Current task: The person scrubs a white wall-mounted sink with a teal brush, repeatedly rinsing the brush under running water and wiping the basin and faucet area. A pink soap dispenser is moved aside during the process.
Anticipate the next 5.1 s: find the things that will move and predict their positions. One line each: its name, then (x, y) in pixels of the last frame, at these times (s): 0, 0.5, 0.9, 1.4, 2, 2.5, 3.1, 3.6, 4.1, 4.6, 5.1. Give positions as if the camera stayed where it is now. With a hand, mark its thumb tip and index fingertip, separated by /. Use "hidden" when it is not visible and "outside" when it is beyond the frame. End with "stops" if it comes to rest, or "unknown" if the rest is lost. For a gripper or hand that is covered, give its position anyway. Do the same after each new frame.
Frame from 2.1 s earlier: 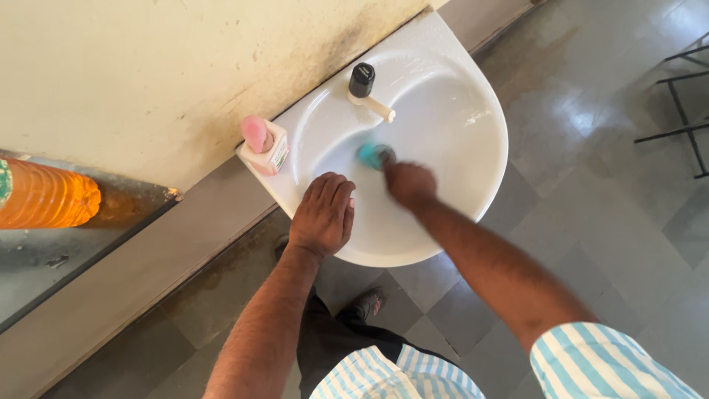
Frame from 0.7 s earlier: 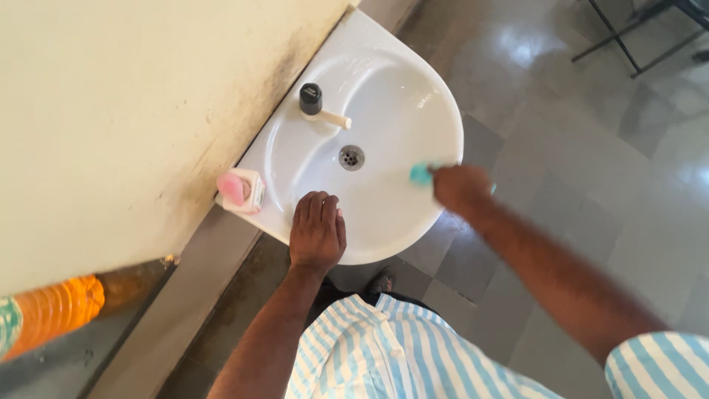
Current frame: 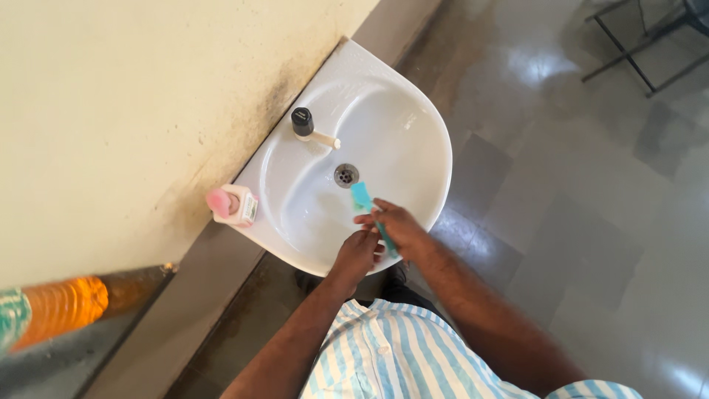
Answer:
teal scrub brush: (371, 213) (353, 214) (366, 204) (352, 197) (359, 172) (364, 175) (359, 177) (360, 173) (360, 182) (359, 167) (357, 174)
black faucet knob: (302, 121) (302, 121) (310, 119) (321, 114) stops
left hand: (373, 232)/(379, 240) (362, 235)/(369, 245) (368, 218)/(377, 218) (355, 219)/(363, 216) (364, 191)/(372, 188) (367, 194)/(374, 194) (365, 195)/(372, 196) (365, 193)/(372, 194) stops
right hand: (374, 211)/(373, 200) (340, 156)/(342, 133) (308, 131)/(307, 120) (354, 142)/(347, 149) (357, 125)/(344, 127) (355, 128)/(347, 139) (356, 135)/(348, 142) (367, 85)/(354, 86) (351, 145)/(347, 152) (380, 81)/(370, 82) (351, 139)/(348, 149)

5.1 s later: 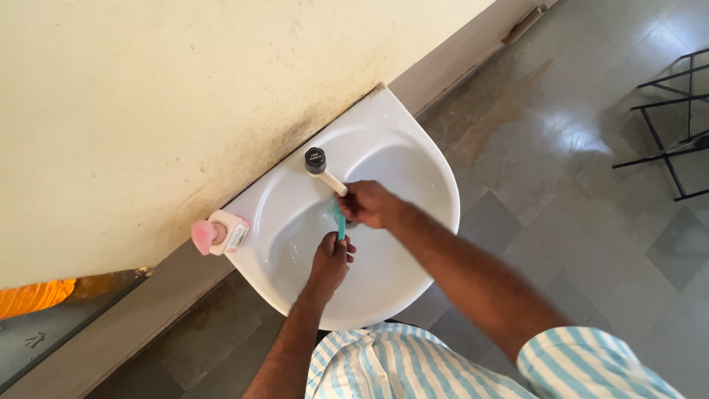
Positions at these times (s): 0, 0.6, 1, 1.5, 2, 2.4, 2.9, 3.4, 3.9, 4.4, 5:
teal scrub brush: (341, 224) (332, 226) (321, 244) (315, 265) (328, 272) (325, 279) (324, 278) (322, 272) (327, 277) (317, 288) (312, 295)
left hand: (344, 243)/(350, 243) (338, 247)/(345, 246) (333, 266)/(339, 271) (323, 272)/(336, 283) (340, 277)/(358, 279) (338, 282)/(353, 283) (337, 283)/(351, 282) (340, 276)/(345, 268) (340, 285)/(337, 278) (331, 297)/(333, 292) (327, 308)/(333, 300)
right hand: (347, 184)/(340, 193) (370, 190)/(356, 192) (341, 186)/(330, 193) (291, 220)/(272, 222) (318, 188)/(312, 194) (298, 213)/(287, 222) (327, 194)/(320, 200) (319, 210)/(306, 215) (328, 186)/(323, 189) (269, 260)/(252, 268) (319, 198)/(308, 198)

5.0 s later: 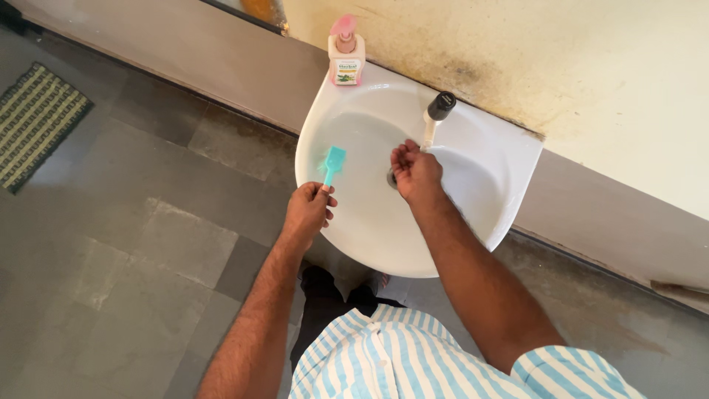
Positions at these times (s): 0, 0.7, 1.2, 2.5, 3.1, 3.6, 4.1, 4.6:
teal scrub brush: (331, 171) (348, 175) (348, 181) (357, 195) (354, 193) (369, 210) (369, 212) (337, 228)
left hand: (327, 188)/(334, 194) (344, 189)/(346, 184) (342, 186)/(348, 194) (350, 208)/(352, 211) (344, 204)/(349, 202) (355, 221)/(365, 218) (351, 232)/(361, 226) (342, 237)/(343, 240)
right hand: (411, 152)/(407, 142) (410, 163)/(400, 159) (388, 168)/(373, 163) (411, 163)/(401, 167) (412, 158)/(404, 156) (388, 225)/(380, 224) (427, 168)/(418, 162) (368, 189)/(353, 192)

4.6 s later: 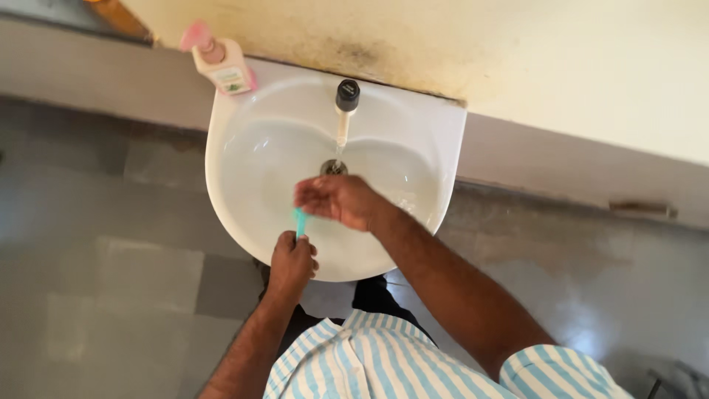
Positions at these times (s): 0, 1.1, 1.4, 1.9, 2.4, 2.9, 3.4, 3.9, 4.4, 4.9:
teal scrub brush: (300, 224) (339, 249) (351, 260) (387, 260) (405, 261) (420, 253) (427, 242) (430, 245) (438, 223) (372, 255)
left hand: (307, 232)/(310, 235) (361, 262)/(354, 248) (378, 274)/(373, 262) (407, 275)/(406, 268) (419, 280)/(417, 274) (437, 271)/(433, 263) (454, 246)/(447, 238) (454, 252)/(447, 244) (460, 233)/(459, 225) (397, 266)/(399, 262)
right hand: (321, 178)/(307, 185) (359, 211)/(348, 218) (369, 133)/(358, 138) (402, 216)/(390, 227) (373, 146)/(360, 153) (417, 208)/(414, 220) (402, 164)/(395, 172) (390, 174)/(389, 180) (448, 227)/(438, 221) (378, 128)/(365, 131)

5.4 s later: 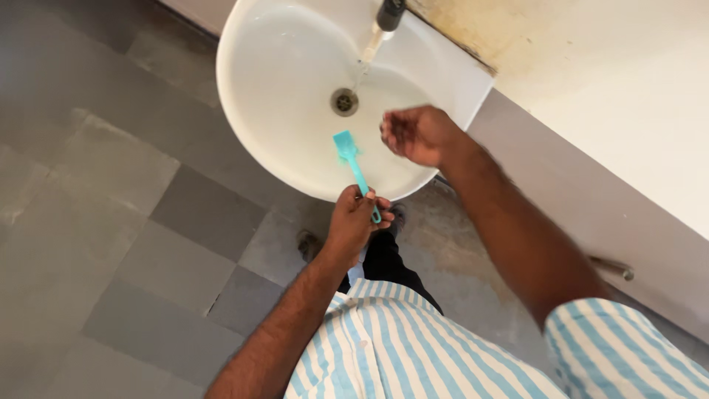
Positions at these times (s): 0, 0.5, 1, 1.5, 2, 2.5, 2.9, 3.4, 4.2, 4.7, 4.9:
teal scrub brush: (356, 170) (418, 178) (360, 165) (378, 153) (421, 143) (456, 92) (386, 148) (403, 111) (371, 98) (365, 107) (364, 113)
left hand: (373, 193)/(377, 197) (425, 198)/(428, 202) (376, 181)/(379, 182) (394, 171)/(397, 170) (428, 163)/(433, 168) (385, 177)/(388, 180) (361, 153)/(364, 155) (350, 107)/(358, 105) (360, 53)/(368, 60) (358, 48)/(377, 58) (356, 42)/(378, 48)
right hand: (395, 113)/(389, 119) (454, 137)/(445, 131) (374, 76)/(363, 76) (388, 73)/(385, 77) (428, 139)/(420, 143) (462, 115)/(456, 100) (403, 154)/(396, 144) (414, 117)/(407, 116) (377, 110)/(369, 110) (368, 117)/(363, 118) (368, 122)/(363, 125)

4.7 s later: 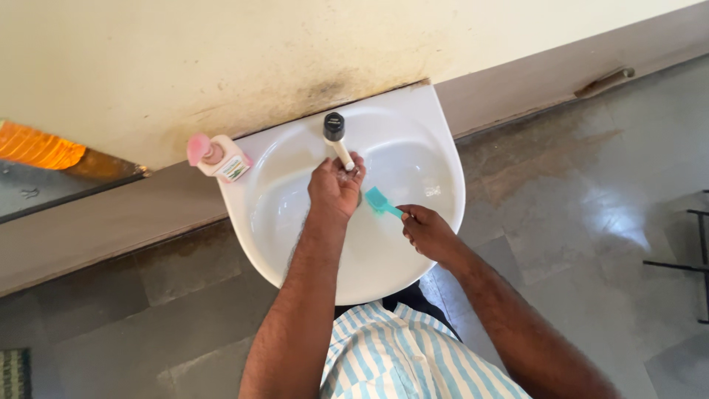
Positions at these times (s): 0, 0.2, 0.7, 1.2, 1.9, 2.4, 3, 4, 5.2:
teal scrub brush: (390, 207) (393, 211) (390, 211) (384, 212) (332, 228) (310, 235) (308, 229) (322, 226) (319, 211)
left hand: (329, 161)/(349, 155) (326, 161)/(346, 150) (319, 177)/(330, 158) (316, 184)/(328, 163) (335, 227)/(345, 228) (311, 235)/(322, 238) (313, 233)/(324, 235) (325, 233)/(335, 231) (304, 230)/(311, 229)
right hand: (404, 216)/(394, 214) (407, 218)/(397, 217) (406, 218)/(396, 217) (399, 218)/(389, 217) (349, 207)/(345, 207) (316, 172)/(301, 171) (362, 176)/(353, 177) (353, 179)/(342, 179) (342, 226)/(333, 210)

